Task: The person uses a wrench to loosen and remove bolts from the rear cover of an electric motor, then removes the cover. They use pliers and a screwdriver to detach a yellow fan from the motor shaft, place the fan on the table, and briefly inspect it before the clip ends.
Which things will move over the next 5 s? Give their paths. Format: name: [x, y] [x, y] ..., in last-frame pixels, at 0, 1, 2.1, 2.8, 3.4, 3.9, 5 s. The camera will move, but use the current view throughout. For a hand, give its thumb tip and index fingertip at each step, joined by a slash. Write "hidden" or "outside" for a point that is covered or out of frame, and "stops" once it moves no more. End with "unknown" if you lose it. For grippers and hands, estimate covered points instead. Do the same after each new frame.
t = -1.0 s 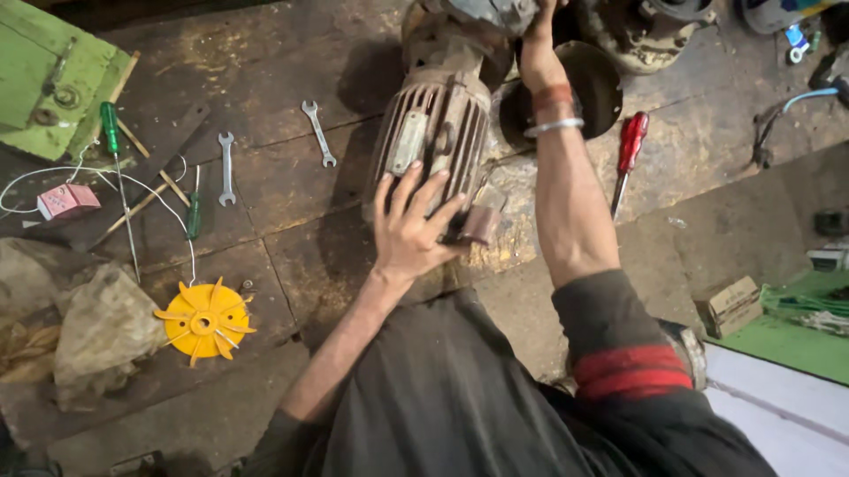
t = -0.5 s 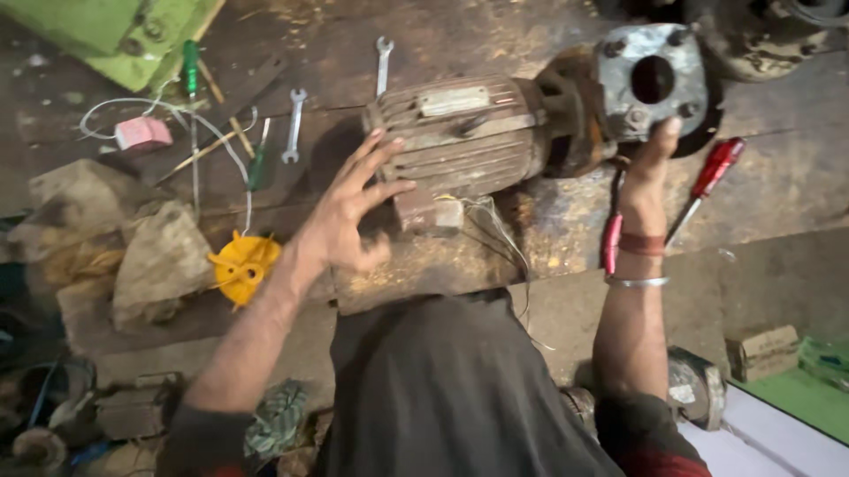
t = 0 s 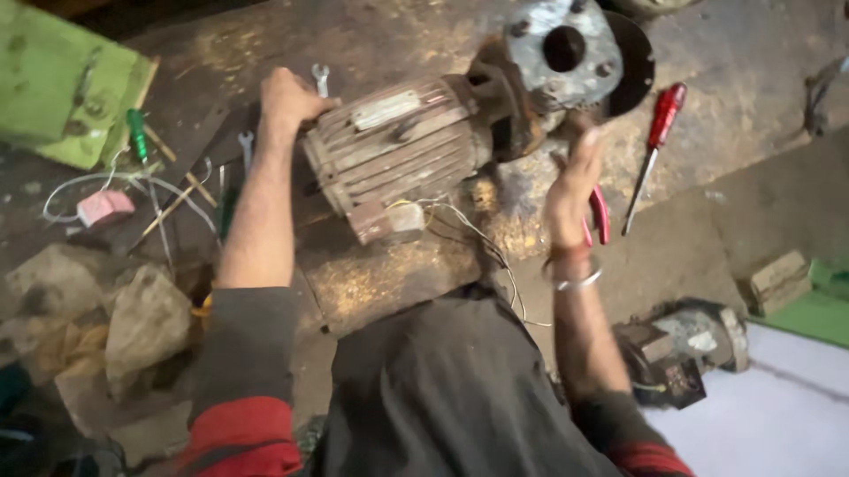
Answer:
ribbed electric motor with pump flange: [458, 122] [458, 122] [468, 126] [469, 128] [473, 122] [482, 116] [460, 131]
small silver open-ended wrench: [321, 87] [610, 184] [483, 181] [484, 180] [483, 180] [478, 181] hidden
left hand: [341, 98]/[319, 101] [595, 235]/[518, 170] [411, 158]/[365, 100] [402, 151]/[361, 109] [403, 152]/[360, 108] [404, 155]/[363, 111] [317, 128]/[326, 108]
right hand: [592, 141]/[577, 117] [512, 231]/[502, 214] [473, 191]/[469, 173] [478, 183]/[467, 180] [472, 193]/[469, 173] [463, 188]/[469, 185] [545, 95]/[535, 115]

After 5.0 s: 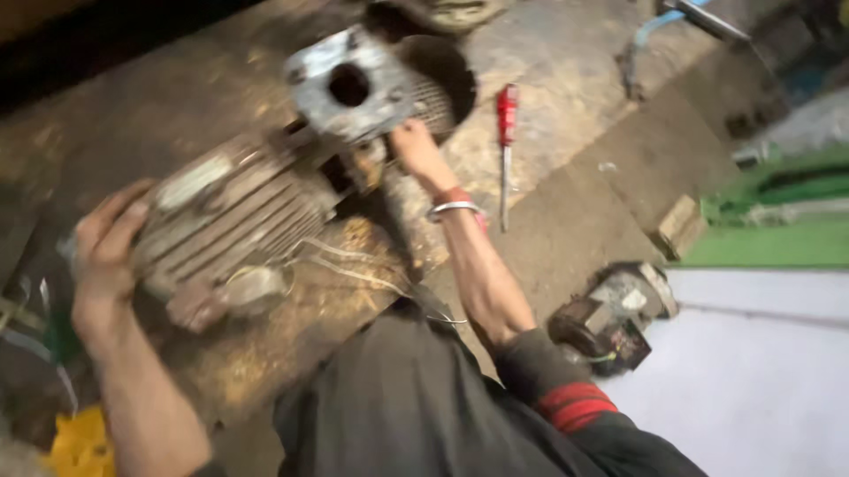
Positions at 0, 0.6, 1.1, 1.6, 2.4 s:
ribbed electric motor with pump flange: [279, 179] [294, 208] stops
left hand: [141, 210]/[152, 185] [104, 271]/[85, 268] [123, 282]/[90, 285] [52, 368]/[58, 351] [221, 307]/[201, 279]
right hand: [390, 119]/[388, 140] [440, 207]/[439, 205] [413, 219]/[418, 199] [393, 322]/[390, 311] [397, 294]/[384, 283]

